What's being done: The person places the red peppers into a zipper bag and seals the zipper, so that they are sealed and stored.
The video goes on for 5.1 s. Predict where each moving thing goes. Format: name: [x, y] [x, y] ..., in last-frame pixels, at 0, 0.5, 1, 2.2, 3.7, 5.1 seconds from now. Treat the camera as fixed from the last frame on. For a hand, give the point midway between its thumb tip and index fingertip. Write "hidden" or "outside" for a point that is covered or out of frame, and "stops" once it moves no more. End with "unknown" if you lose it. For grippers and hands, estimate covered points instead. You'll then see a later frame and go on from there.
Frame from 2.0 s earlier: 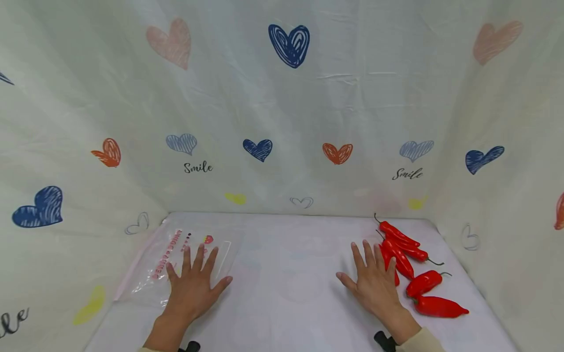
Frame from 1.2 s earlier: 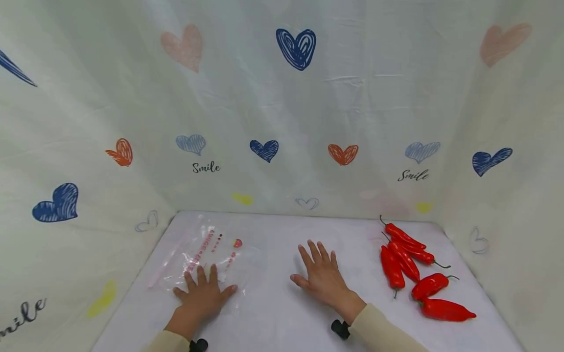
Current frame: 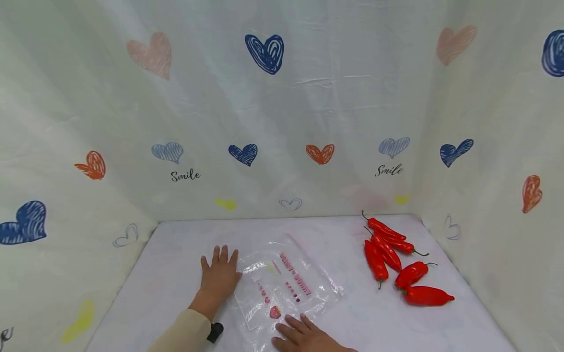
clear zipper bag with red print: [282, 290] [278, 287] [265, 287] [253, 285] [245, 288] [256, 293]
left hand: [235, 267] [277, 315] [246, 310] [297, 267] [254, 268] [260, 264]
right hand: outside [315, 287] [301, 322] [309, 320] [320, 302] [374, 254]

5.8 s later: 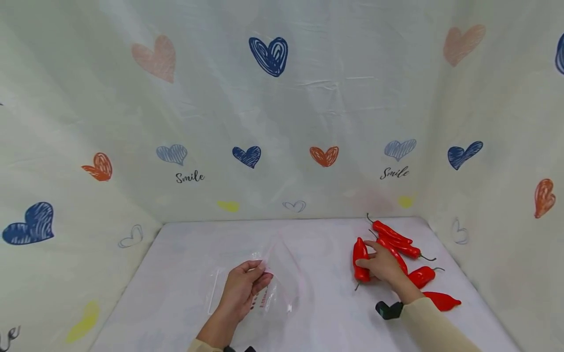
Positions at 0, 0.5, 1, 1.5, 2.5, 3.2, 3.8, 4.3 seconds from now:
clear zipper bag with red print: [256, 293] [257, 292] [259, 290] [262, 291] [280, 297] [276, 290] stops
red pepper: [360, 261] [344, 259] [320, 262] [307, 269] [305, 265] [302, 264] [303, 266] [290, 281]
left hand: [262, 267] [264, 266] [268, 265] [281, 268] stops
right hand: [360, 256] [343, 253] [315, 258] [299, 264] stops

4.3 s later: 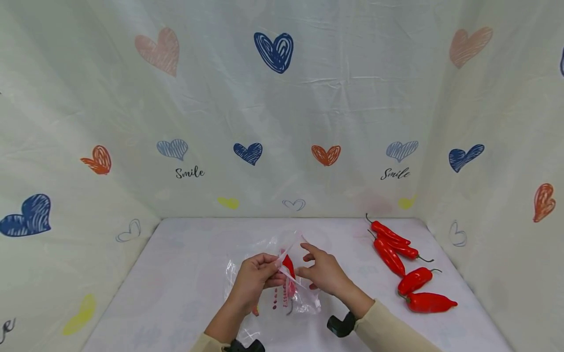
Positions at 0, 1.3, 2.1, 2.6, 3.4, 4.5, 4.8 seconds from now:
red pepper: [289, 280] [282, 284] [280, 287] [278, 287] [278, 290] [277, 286] [279, 283]
red pepper: [389, 257] [389, 257] [389, 257] [388, 258] [374, 258] [349, 258] [341, 261]
right hand: [295, 261] [335, 245] [371, 237] [387, 241] [373, 249] [349, 248] [339, 250]

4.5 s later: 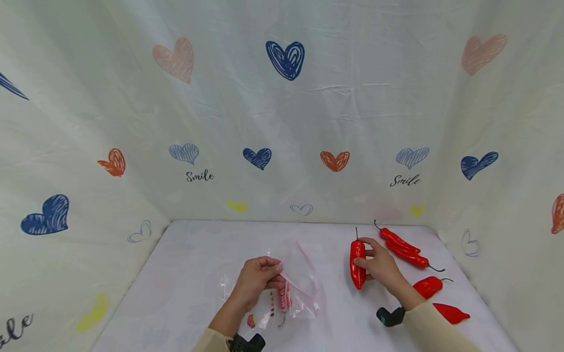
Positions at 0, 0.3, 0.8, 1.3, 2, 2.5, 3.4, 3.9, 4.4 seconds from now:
red pepper: [358, 264] [350, 267] [337, 271] [328, 270] [321, 273] [319, 274] [308, 282] [312, 283] [298, 293]
left hand: [280, 267] [283, 266] [285, 269] [288, 273] [289, 272] stops
right hand: [357, 254] [347, 256] [333, 258] [324, 256] [318, 258] [315, 259] [303, 271] stops

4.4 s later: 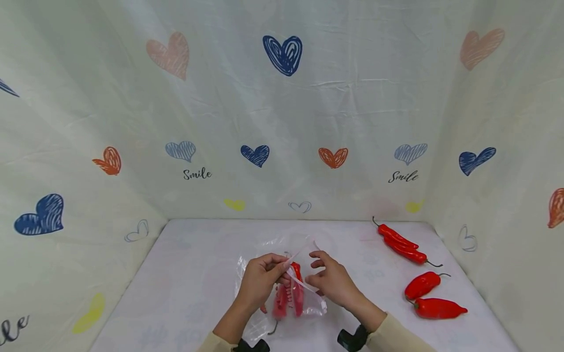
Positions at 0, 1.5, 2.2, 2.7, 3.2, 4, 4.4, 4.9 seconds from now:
red pepper: [423, 285] [423, 285] [421, 286] [417, 285] [389, 280] [364, 276] [350, 271] [335, 272]
right hand: [304, 270] [372, 254] [433, 270] [428, 274] [396, 266] [364, 264] [348, 258] [330, 257]

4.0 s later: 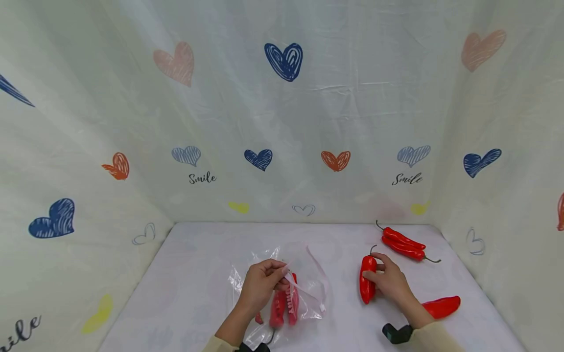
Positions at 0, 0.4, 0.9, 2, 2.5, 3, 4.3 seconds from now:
red pepper: [368, 279] [353, 274] [337, 274] [319, 288] [308, 282] [306, 284] [296, 285]
right hand: [368, 267] [351, 261] [333, 260] [310, 276] [302, 269] [301, 273] [332, 265]

